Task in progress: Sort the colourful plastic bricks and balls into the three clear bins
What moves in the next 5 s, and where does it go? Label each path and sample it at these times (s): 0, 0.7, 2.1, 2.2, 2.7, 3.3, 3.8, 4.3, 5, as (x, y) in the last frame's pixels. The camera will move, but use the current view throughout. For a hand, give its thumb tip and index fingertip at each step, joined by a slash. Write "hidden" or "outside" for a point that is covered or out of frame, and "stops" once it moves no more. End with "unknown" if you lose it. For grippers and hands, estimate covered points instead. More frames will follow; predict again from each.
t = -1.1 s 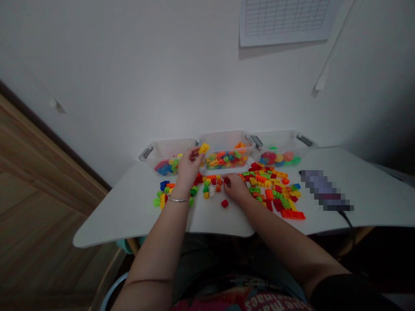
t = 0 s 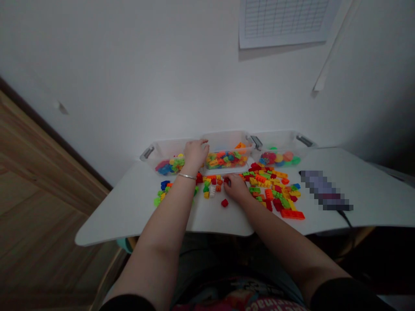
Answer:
white brick: (213, 190) (212, 191) (203, 156) (201, 147) (210, 147) (210, 153) (211, 159) stops
left hand: (207, 145)/(206, 141) (211, 197)/(211, 186) (201, 161)/(199, 155) (200, 153)/(199, 147) (209, 147)/(207, 145) (207, 150)/(207, 145) (210, 192)/(208, 185) (206, 196)/(207, 190) (210, 198)/(212, 194)

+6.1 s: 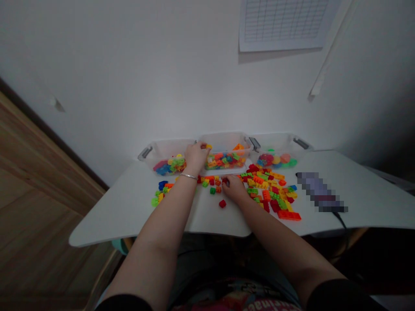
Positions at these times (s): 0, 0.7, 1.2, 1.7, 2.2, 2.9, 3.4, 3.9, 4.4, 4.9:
small lime green brick: (205, 183) (205, 183) (206, 184) (206, 185) (206, 185) (207, 173) (205, 145) hidden hidden hidden
bunch of colourful bricks: (165, 192) (165, 192) (165, 192) (165, 192) (165, 192) (165, 192) (165, 192) (165, 192) (165, 192) (180, 195)
left hand: (209, 149)/(206, 146) (206, 152)/(207, 147) (206, 188)/(206, 184) (206, 188)/(205, 185) (206, 190)/(205, 188) (206, 176)/(206, 170) (205, 147)/(203, 142) (206, 148)/(204, 146) (196, 183)/(194, 175) (180, 190)/(170, 184)

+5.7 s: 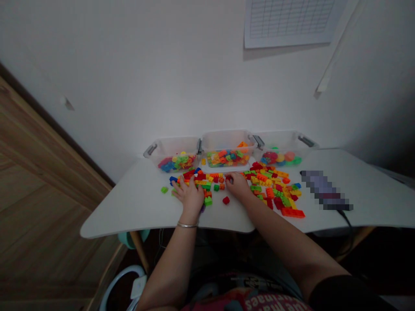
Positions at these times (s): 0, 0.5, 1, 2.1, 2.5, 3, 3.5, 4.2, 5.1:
bunch of colourful bricks: (199, 187) (200, 188) (201, 186) (206, 185) stops
small lime green brick: (164, 189) (164, 189) (164, 189) (164, 189) (164, 189) (169, 190) (174, 190) hidden hidden
left hand: (198, 186)/(192, 177) (210, 202)/(204, 181) (226, 199)/(216, 182) (207, 191)/(203, 182) (212, 191)/(207, 180) (187, 188)/(177, 181) (199, 194)/(193, 179) (179, 183)/(178, 178) (178, 182)/(181, 175)
right hand: (227, 181)/(224, 176) (228, 181)/(224, 176) (228, 180)/(225, 177) (212, 206)/(206, 192) (216, 196)/(211, 187) (212, 202)/(206, 192) (211, 201)/(208, 191) stops

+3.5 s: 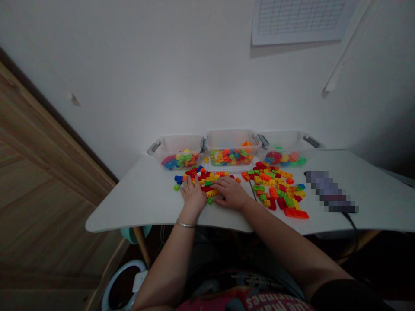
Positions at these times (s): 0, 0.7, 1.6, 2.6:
left hand: (201, 192)/(195, 177) (181, 181)/(180, 175) (181, 180)/(183, 173) (181, 185)/(176, 176)

